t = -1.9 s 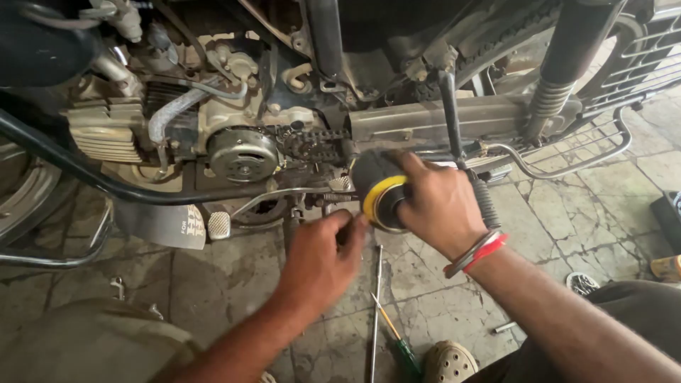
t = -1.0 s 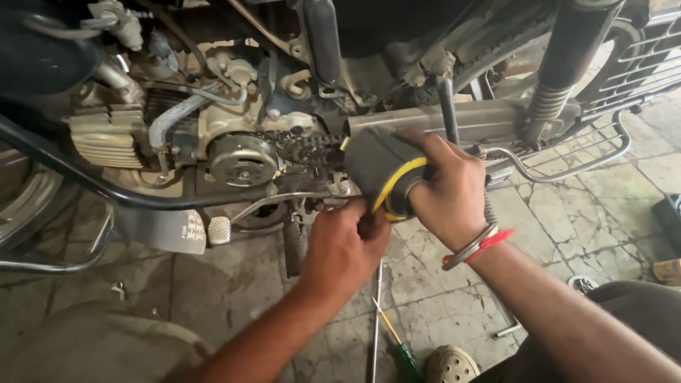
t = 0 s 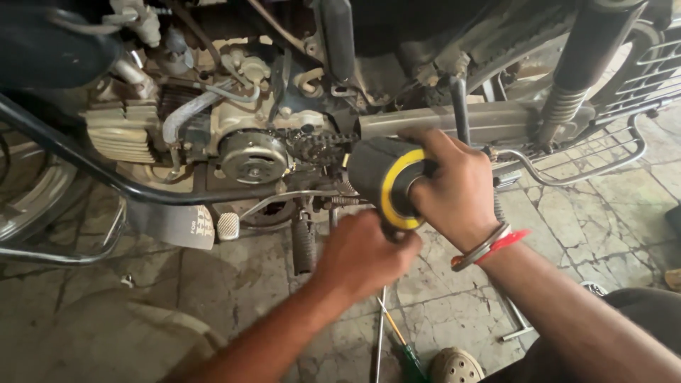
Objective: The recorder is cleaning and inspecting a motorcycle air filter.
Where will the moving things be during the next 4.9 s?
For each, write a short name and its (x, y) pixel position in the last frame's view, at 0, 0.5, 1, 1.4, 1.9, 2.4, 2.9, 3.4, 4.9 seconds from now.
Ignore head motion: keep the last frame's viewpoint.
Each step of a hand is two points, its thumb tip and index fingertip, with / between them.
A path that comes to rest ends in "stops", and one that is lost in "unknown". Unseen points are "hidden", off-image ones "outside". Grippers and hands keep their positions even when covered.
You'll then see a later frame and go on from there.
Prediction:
gray and yellow foam air filter: (388, 178) (365, 198) (341, 187) (360, 209) (368, 205) (368, 217) (369, 220) (365, 226) (403, 210)
metal air filter core: (404, 191) (369, 204) (348, 190) (362, 214) (373, 214) (373, 230) (374, 230) (371, 239) (347, 238)
left hand: (413, 238)/(396, 249) (366, 190)/(350, 168) (332, 186)/(306, 158) (352, 192)/(338, 160) (381, 208)/(354, 163) (386, 227)/(358, 172) (386, 226)/(357, 185) (386, 235)/(344, 177) (330, 209)/(343, 195)
right hand: (422, 171)/(406, 133) (384, 212)/(379, 152) (386, 190)/(381, 178) (397, 186)/(398, 188) (401, 175)/(395, 177) (395, 202)/(393, 192) (392, 188)/(391, 191) (379, 208)/(375, 197) (444, 158)/(432, 166)

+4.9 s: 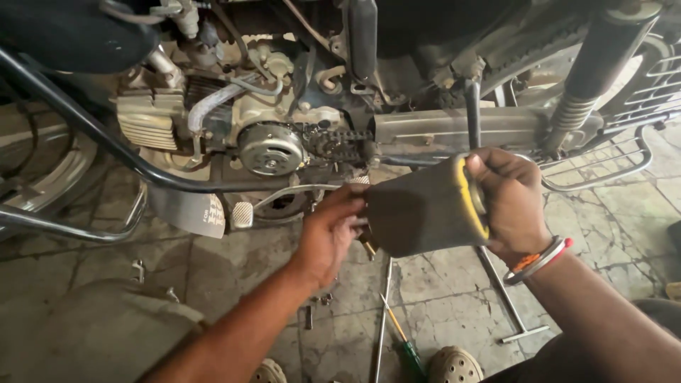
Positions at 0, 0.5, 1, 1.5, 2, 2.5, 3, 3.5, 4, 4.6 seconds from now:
gray and yellow foam air filter: (426, 207) (434, 208) (431, 210) (431, 205) (412, 187) (422, 184) (416, 194) (431, 199) (413, 208) (431, 185)
metal air filter core: (368, 232) (371, 239) (360, 237) (365, 238) (379, 217) (398, 210) (381, 217) (398, 222) (362, 222) (374, 215)
left hand: (353, 203)/(365, 190) (374, 224)/(390, 195) (373, 222)/(381, 190) (367, 218)/(370, 198) (407, 236)/(368, 198) (435, 223)/(389, 189) (414, 232)/(373, 200) (436, 243)/(388, 203) (395, 236)/(363, 204) (387, 210)/(381, 195)
right hand: (470, 158)/(457, 166) (475, 166)/(468, 165) (471, 180)/(461, 170) (462, 164)/(448, 169) (443, 152)/(452, 168) (449, 144)/(465, 157) (453, 148)/(445, 177) (464, 128)/(469, 173) (465, 141)/(437, 171) (520, 114)/(489, 170)

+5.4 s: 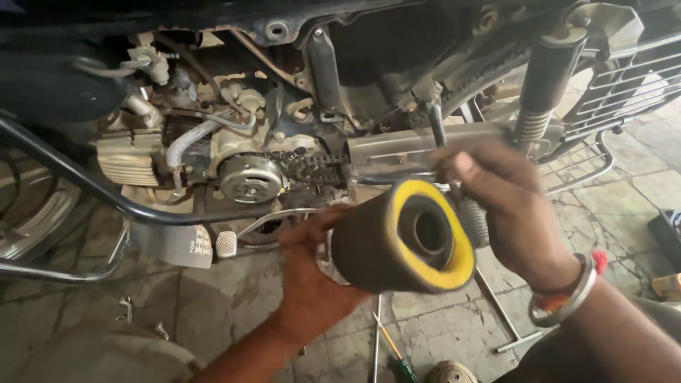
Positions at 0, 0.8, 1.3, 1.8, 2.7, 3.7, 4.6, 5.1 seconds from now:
gray and yellow foam air filter: (399, 237) (397, 241) (379, 254) (399, 276) (378, 235) (368, 239) (391, 244) (372, 249)
metal air filter core: (424, 232) (432, 238) (405, 248) (431, 268) hidden hidden (359, 322) hidden
left hand: (392, 277)/(340, 219) (380, 269)/(351, 212) (369, 290)/(322, 221) (397, 316)/(346, 224) (343, 268)/(336, 209) (327, 274)/(323, 210) (391, 312)/(350, 229) (378, 293)/(334, 225)
right hand: (466, 154)/(438, 159) (442, 180)/(438, 195) (417, 209)/(413, 209) (416, 217)/(411, 218) (385, 189)/(410, 221) (372, 178)/(392, 216) (429, 185)/(450, 229) (375, 190)/(405, 227)

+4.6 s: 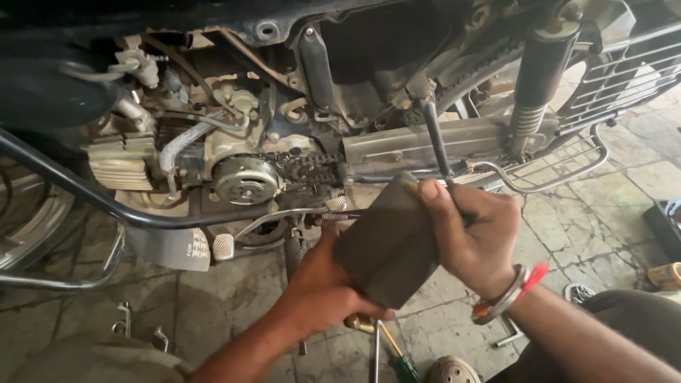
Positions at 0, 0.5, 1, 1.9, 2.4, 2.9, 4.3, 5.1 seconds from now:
gray and yellow foam air filter: (392, 243) (372, 248) (370, 243) (371, 241) (369, 248) (374, 239) (361, 244) (368, 267)
metal air filter core: (360, 321) hidden hidden hidden hidden (347, 301) hidden hidden
left hand: (391, 311)/(350, 229) (379, 292)/(334, 225) (386, 298)/(353, 243) (366, 292)/(342, 220) (392, 308)/(349, 225) (353, 305)/(339, 212) (363, 275)/(319, 204) (344, 328)/(350, 262)
right hand: (429, 183)/(450, 227) (375, 189)/(405, 226) (366, 235)/(396, 218) (382, 187)/(405, 228) (386, 224)/(410, 231) (393, 186)/(399, 230) (364, 209)/(385, 233) (372, 249)/(407, 268)

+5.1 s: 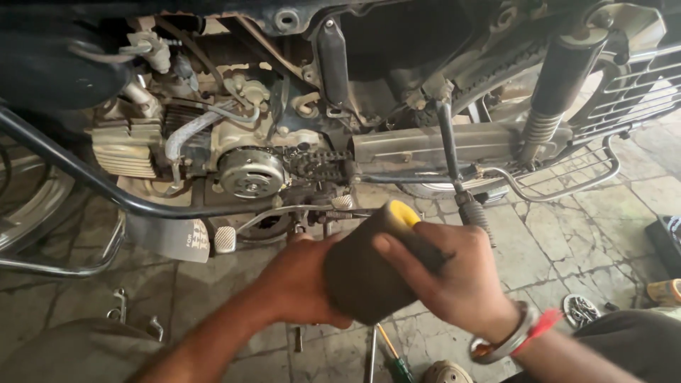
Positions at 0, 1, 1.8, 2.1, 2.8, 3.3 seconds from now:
gray and yellow foam air filter: (378, 263) (364, 250) (386, 268) (374, 265) (370, 259) (370, 243)
left hand: (349, 323)/(357, 257) (348, 276)/(358, 229) (365, 314)/(371, 265) (358, 308)/(372, 249) (356, 298)/(361, 251) (355, 280)/(361, 239)
right hand: (384, 245)/(417, 265) (376, 251)/(422, 271) (388, 293)/(435, 299) (378, 284)/(428, 291) (372, 292)/(416, 282) (377, 222)/(393, 240)

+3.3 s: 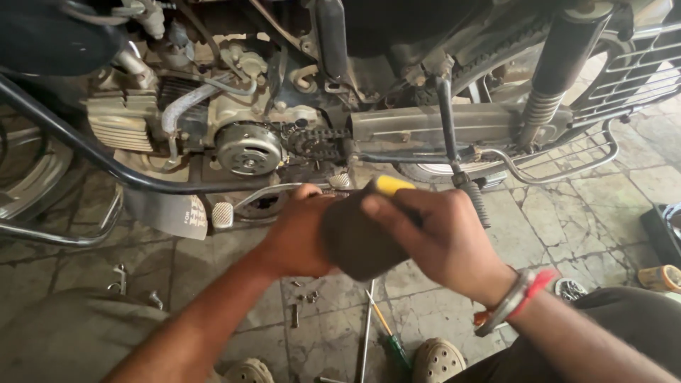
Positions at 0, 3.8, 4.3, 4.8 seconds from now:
gray and yellow foam air filter: (368, 228) (436, 173) (421, 170) (305, 113)
left hand: (352, 264)/(358, 225) (494, 312)/(440, 330) (165, 26)/(196, 68) (292, 102)/(282, 91)
right hand: (375, 206)/(390, 225) (491, 128)/(455, 138) (475, 118)/(437, 135) (349, 65)/(327, 84)

